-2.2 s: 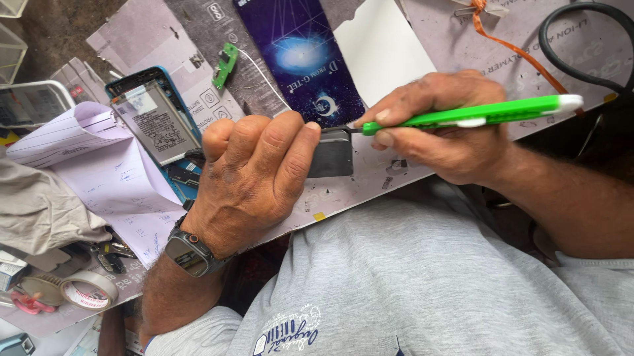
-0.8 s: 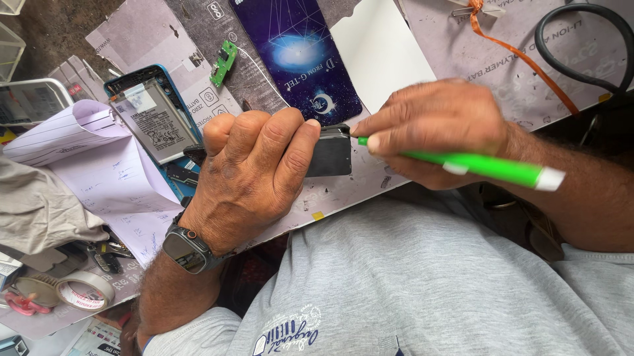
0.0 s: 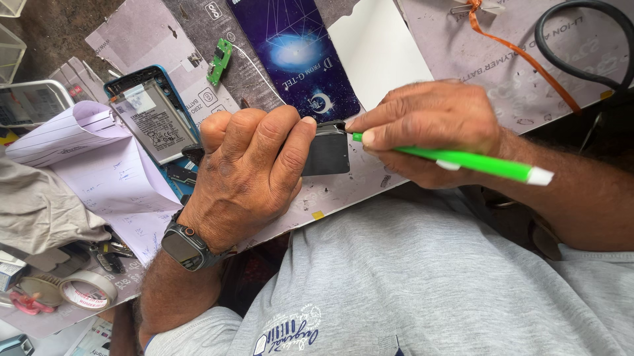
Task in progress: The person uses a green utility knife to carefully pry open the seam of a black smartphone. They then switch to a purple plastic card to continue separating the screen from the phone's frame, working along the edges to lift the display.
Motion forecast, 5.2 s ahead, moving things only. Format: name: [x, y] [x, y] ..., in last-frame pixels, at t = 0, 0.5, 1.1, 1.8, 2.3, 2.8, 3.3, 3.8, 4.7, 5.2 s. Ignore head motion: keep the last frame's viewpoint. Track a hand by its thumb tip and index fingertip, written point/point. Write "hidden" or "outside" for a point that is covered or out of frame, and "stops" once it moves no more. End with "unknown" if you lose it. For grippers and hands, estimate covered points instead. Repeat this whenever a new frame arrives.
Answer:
green utility knife: [451, 158] [466, 122] [475, 130] [423, 78] [384, 60] [343, 45] stops
black smartphone: [312, 151] [315, 152] [313, 155] [263, 167] [258, 171] [252, 178] [216, 152] [212, 129] [245, 171] [253, 170]
purple plastic card: [295, 49] [295, 49] [295, 49] [295, 49] [295, 49] [295, 49] [316, 39] [336, 19] [361, 112] [361, 114]
left hand: [295, 152]/[309, 120] [299, 154]/[312, 126] [297, 151]/[311, 125] [273, 182]/[263, 127] [271, 173]/[262, 131] [266, 178]/[245, 146] [229, 162]/[187, 135] [230, 145]/[180, 113] [256, 187]/[252, 137] [259, 190]/[261, 139]
right hand: [365, 144]/[367, 138] [376, 135]/[379, 125] [378, 139]/[378, 130] [375, 141]/[380, 116] [407, 100]/[434, 57] [275, 88]/outside [314, 76]/outside [318, 83]/[328, 5] [345, 142]/[350, 115] [347, 134]/[354, 106]

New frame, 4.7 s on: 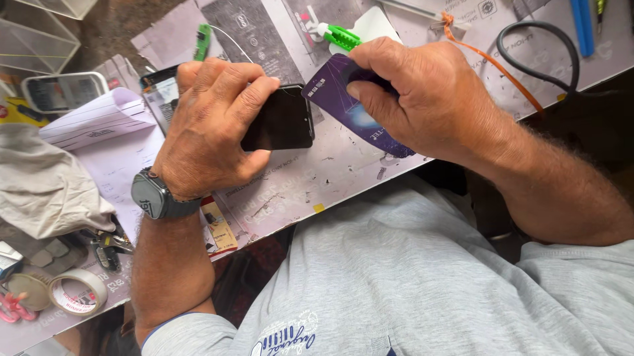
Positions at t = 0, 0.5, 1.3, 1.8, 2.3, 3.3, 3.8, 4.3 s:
black smartphone: [262, 119] [267, 121] [281, 115] [280, 115] [280, 115] [281, 115] stops
purple plastic card: [359, 105] [358, 112] [375, 147] [379, 145] [379, 145] [390, 138] [390, 135] [400, 141]
left hand: [265, 143]/[275, 81] [267, 147]/[281, 87] [270, 118]/[283, 89] [264, 116]/[279, 89] [269, 118]/[277, 91] [270, 121]/[277, 91] [269, 119]/[275, 89] [274, 120]/[281, 94]
right hand: [349, 86]/[355, 62] [350, 91]/[357, 69] [342, 106]/[349, 91] [340, 107]/[343, 92] [337, 99]/[339, 87] [345, 98]/[331, 82] [341, 99]/[330, 79] [331, 99]/[337, 88]

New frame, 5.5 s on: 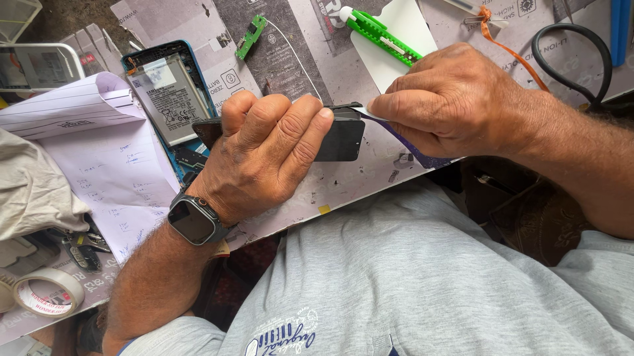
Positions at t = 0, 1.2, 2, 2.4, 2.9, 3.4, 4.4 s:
black smartphone: [325, 136] [327, 137] [326, 138] [326, 138] [328, 138] [337, 142] [286, 135]
purple plastic card: [412, 145] [413, 146] [362, 114] [406, 139] [412, 140] [423, 144] [416, 182]
left hand: [308, 137]/[325, 113] [308, 136]/[327, 113] [308, 134]/[326, 113] [306, 134]/[326, 113] [309, 131]/[328, 112] [313, 138]/[336, 120] [270, 135]/[211, 51]
right hand: [377, 120]/[375, 108] [371, 120]/[379, 109] [373, 112]/[376, 109] [370, 117]/[378, 111] [365, 111]/[374, 102] [371, 111]/[373, 98] [364, 143]/[375, 133]

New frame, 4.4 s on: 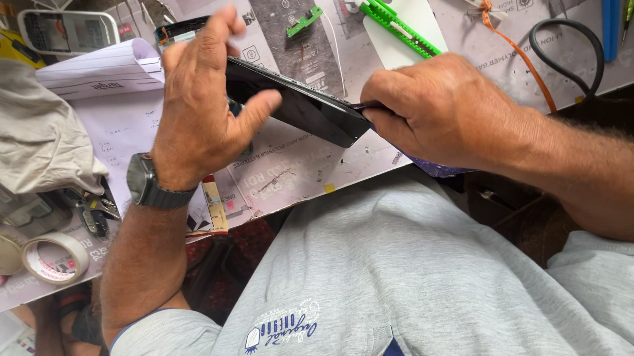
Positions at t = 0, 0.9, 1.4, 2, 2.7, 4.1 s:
black smartphone: [295, 103] [251, 82] [255, 68] [254, 69] [256, 68] [256, 63]
purple plastic card: [414, 153] [384, 149] [371, 153] [369, 152] [372, 149] [368, 139]
left hand: [280, 103]/[236, 13] [120, 66]/outside [148, 4]/[218, 26] outside/[224, 21] outside/[228, 18] outside/[222, 1]
right hand: [367, 115]/[378, 105] [353, 111]/[360, 102] [344, 112]/[357, 112] [341, 111]/[351, 111] [341, 111]/[352, 105] [334, 96]/[345, 95]

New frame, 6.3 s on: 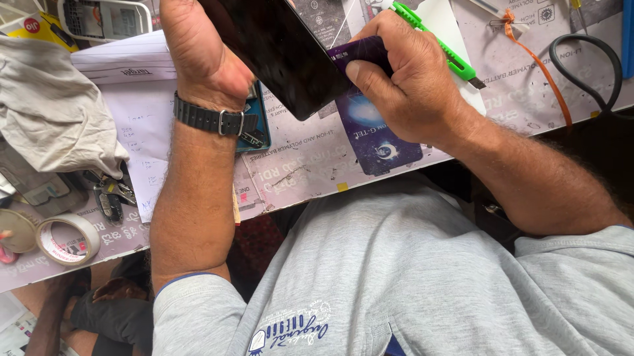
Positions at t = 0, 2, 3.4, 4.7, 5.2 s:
black smartphone: [272, 44] [268, 50] [278, 52] [268, 48] [223, 8]
purple plastic card: [372, 109] [364, 113] [362, 127] [358, 121] [345, 64]
right hand: [353, 66]/[359, 56] [342, 70]/[337, 63] [340, 84]/[350, 81] [332, 75]/[341, 71] [297, 14]/[313, 9]

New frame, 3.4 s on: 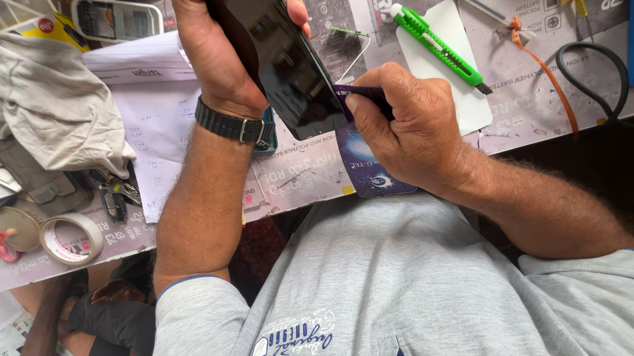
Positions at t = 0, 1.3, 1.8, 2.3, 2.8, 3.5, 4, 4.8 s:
black smartphone: [285, 65] [276, 60] [231, 20] [228, 15] [227, 21] [221, 15] [219, 7] [223, 15]
purple plastic card: [369, 144] [364, 139] [354, 82] [348, 83] [352, 95] [344, 97] [336, 91] [334, 97]
left hand: outside/[265, 5] outside outside outside outside outside outside outside
right hand: [347, 101]/[358, 98] [340, 91]/[349, 88] [307, 30]/[323, 27] [304, 35]/[316, 31] [304, 47]/[315, 37] [299, 46]/[313, 40] [301, 33]/[314, 29] [297, 36]/[312, 35]

